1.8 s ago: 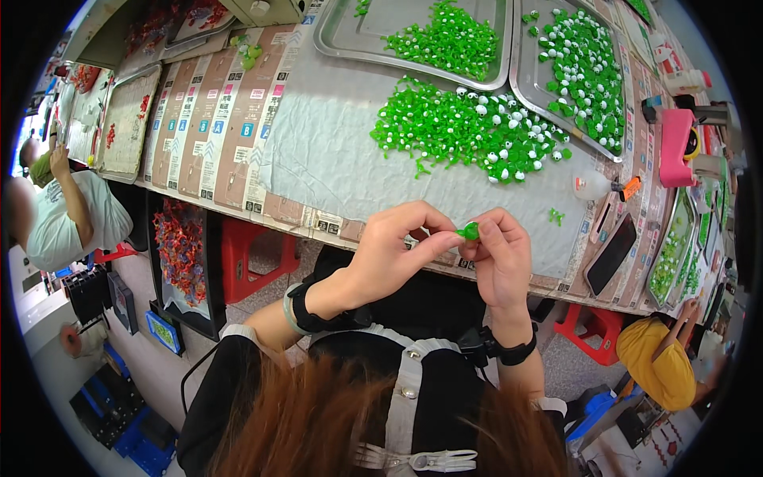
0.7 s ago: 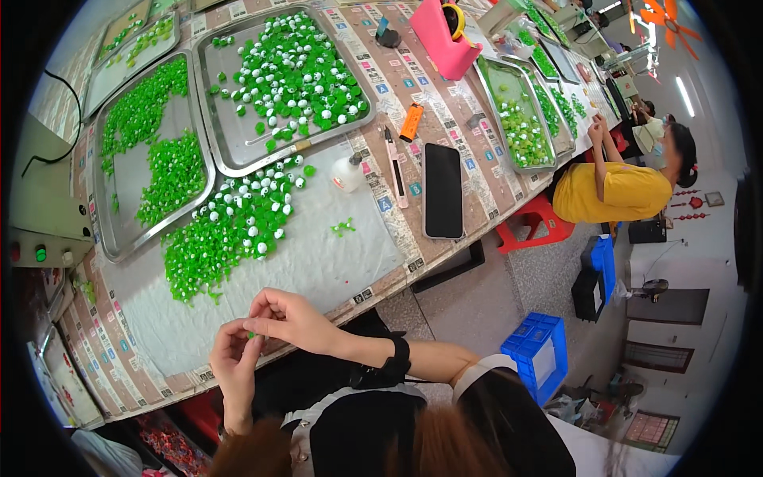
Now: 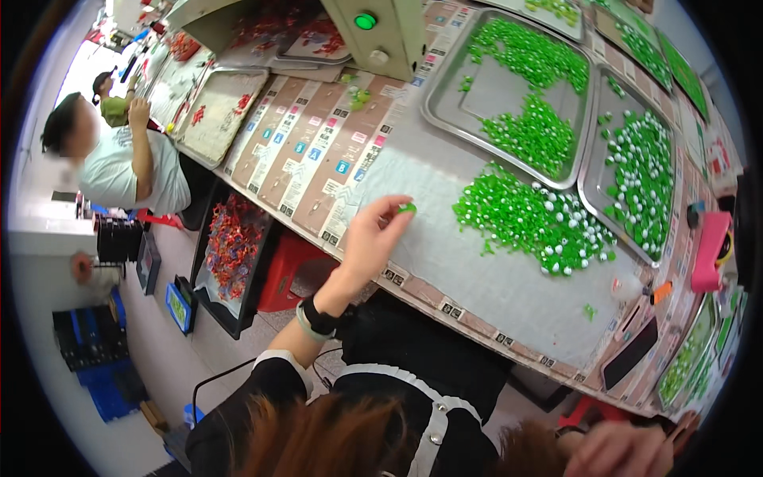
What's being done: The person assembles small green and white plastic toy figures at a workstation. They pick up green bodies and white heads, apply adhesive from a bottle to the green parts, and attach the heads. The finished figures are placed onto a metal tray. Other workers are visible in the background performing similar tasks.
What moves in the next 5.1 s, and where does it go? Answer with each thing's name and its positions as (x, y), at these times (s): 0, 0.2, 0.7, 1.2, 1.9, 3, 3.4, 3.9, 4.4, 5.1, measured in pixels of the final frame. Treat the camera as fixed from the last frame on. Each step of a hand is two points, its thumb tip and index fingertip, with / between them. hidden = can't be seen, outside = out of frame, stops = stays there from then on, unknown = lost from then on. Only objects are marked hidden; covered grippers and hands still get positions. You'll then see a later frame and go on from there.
translucent glue bottle with needle tip: (627, 287) (627, 287) (627, 287) (631, 290) (565, 308) (539, 302) (548, 319) (539, 337) (536, 332) (536, 338)
green and white toy figure: (408, 209) (395, 184) (385, 178) stops
small green toy body: hidden hidden hidden hidden hidden (479, 266) (485, 270) (485, 282) stops
left hand: (409, 218)/(410, 204) (396, 187)/(393, 168) (448, 223)/(445, 215) (459, 231)/(462, 220) (453, 229)/(454, 221) (467, 264)/(476, 259) (469, 271)/(478, 268) (469, 279)/(479, 282) (470, 280)/(481, 282) (473, 286)/(480, 276)

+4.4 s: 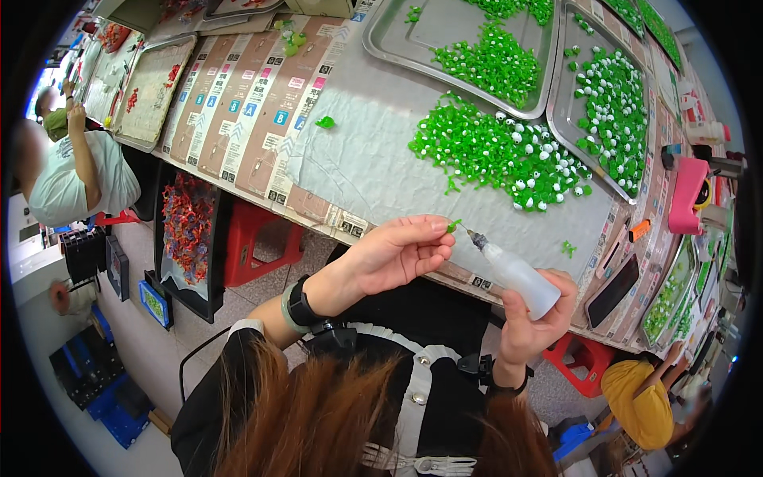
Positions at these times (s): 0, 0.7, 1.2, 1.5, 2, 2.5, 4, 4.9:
translucent glue bottle with needle tip: (519, 279) (521, 287) (519, 289) (582, 266) (609, 213) (607, 220) stops
small green toy body: (453, 225) (452, 229) (454, 234) (439, 228) (433, 216) (449, 201) (468, 247) (472, 276)
white and green toy head: hidden hidden hidden hidden hidden hidden (481, 253) (481, 275)
left hand: (433, 224)/(446, 225) (437, 230)/(444, 218) (439, 232)/(446, 224) (428, 226)/(435, 217) (421, 217)/(428, 213) (447, 206)/(456, 206) (452, 250)/(460, 242) (460, 277)/(471, 263)
right hand: (501, 293)/(541, 275) (511, 300)/(545, 284) (507, 304)/(538, 288) (578, 275)/(592, 268) (610, 235)/(635, 233) (568, 201)/(571, 197) (487, 260)/(489, 242) (483, 281)/(485, 272)

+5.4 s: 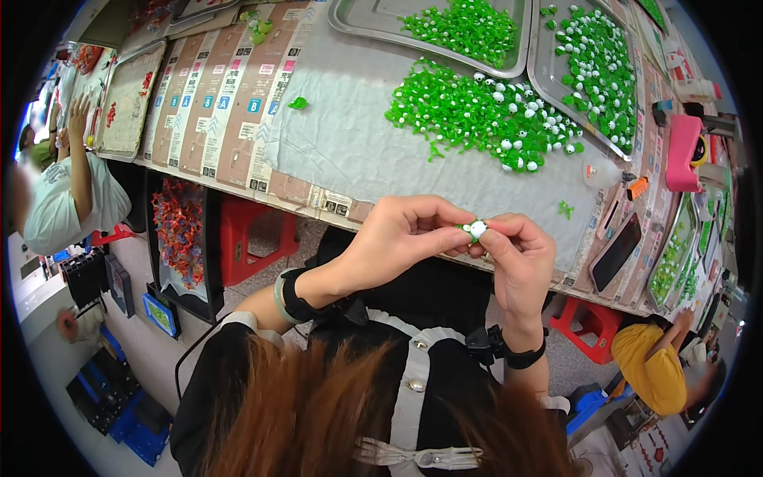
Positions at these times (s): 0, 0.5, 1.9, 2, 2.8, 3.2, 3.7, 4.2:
translucent glue bottle with needle tip: (602, 174) (602, 174) (602, 174) (602, 174) (602, 174) (610, 177) (555, 232) (537, 254)
small green toy body: (466, 229) (466, 227) (473, 224) (473, 225) (332, 113) stops
white and green toy head: (478, 229) (472, 222) (485, 220) (485, 221) (338, 116) stops
small green toy body: hidden hidden hidden hidden hidden (438, 149) (449, 189) (453, 194)
left hand: (462, 233)/(474, 222) (461, 224)/(466, 222) (462, 231)/(465, 220) (462, 230)/(463, 220) (409, 147)/(412, 136) (433, 156)/(433, 149) (430, 188)/(447, 180) (431, 192)/(444, 193)
right hand: (487, 231)/(484, 225) (483, 220)/(479, 223) (498, 223)/(491, 213) (499, 222)/(490, 213) (605, 213)/(626, 214) (601, 174)/(607, 168) (541, 247)/(568, 222) (512, 277)/(564, 249)

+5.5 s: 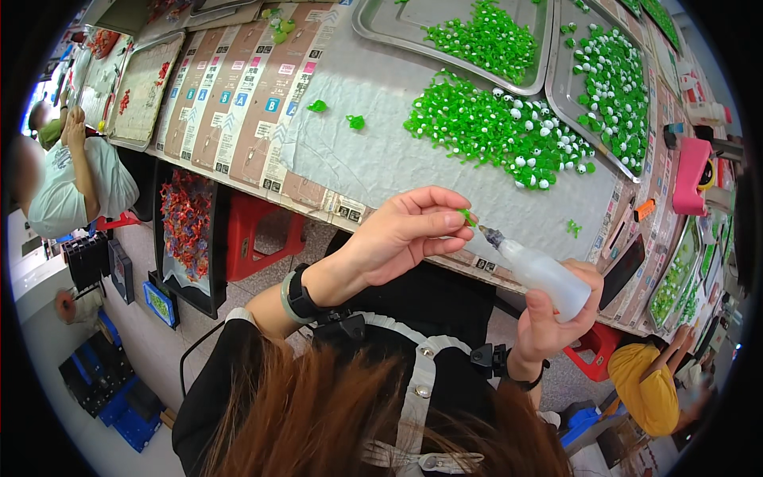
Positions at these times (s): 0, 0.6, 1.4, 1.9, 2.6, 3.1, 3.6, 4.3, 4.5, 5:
translucent glue bottle with needle tip: (544, 277) (612, 202) stops
small green toy body: (467, 218) (450, 192) (473, 216) (480, 237) (484, 254) (481, 245) (481, 239) (488, 244) (491, 247) (496, 239)
white and green toy head: hidden hidden (521, 220) (492, 236) (490, 257) (492, 246) (492, 242) (498, 245) (500, 248) (504, 237)
left hand: (450, 214)/(460, 204) (435, 192)/(446, 187) (460, 217)/(469, 210) (467, 238)/(473, 225) (474, 259)/(482, 243) (476, 251)/(486, 238) (481, 244)/(490, 235) (482, 252)/(490, 239) (486, 253)/(491, 244) (489, 245)/(491, 239)
right hand: (525, 293)/(568, 270) (616, 208)/(637, 210) (523, 231)/(522, 206) (499, 246)/(501, 227) (499, 264)/(502, 261) (504, 250)/(502, 245) (504, 245)/(502, 239) (505, 245)/(508, 243) (510, 246)/(513, 244) (516, 236)/(516, 236)

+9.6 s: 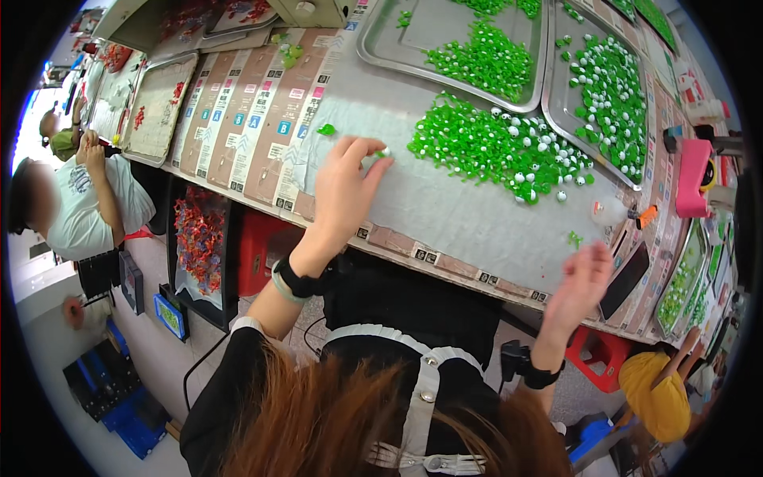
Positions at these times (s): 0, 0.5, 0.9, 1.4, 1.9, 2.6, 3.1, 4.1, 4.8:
translucent glue bottle with needle tip: (609, 211) (610, 206) (551, 257) (546, 277) (538, 281) (539, 286) (535, 283) (611, 203) (611, 203)
small green toy body: (379, 154) (380, 130) stops
white and green toy head: (386, 153) (375, 136) stops
white and green toy head: (561, 196) (561, 196) (561, 196) (561, 196) (561, 196) (561, 196) (561, 196) (562, 194) (487, 237)
left hand: (387, 160)/(385, 153) (424, 154)/(424, 141) (444, 220)/(460, 214) (446, 224)/(458, 219) (445, 225)/(459, 225) (450, 233)/(455, 222) (452, 233)/(457, 222) (447, 219)/(456, 215) (459, 239)/(467, 230)
right hand: (585, 252)/(597, 241) (602, 203)/(610, 197) (544, 274)/(558, 231) (528, 298)/(572, 270) (516, 301)/(565, 276) (530, 304)/(566, 279) (526, 300)/(562, 278) (566, 197)/(569, 188) (494, 246)/(493, 229)

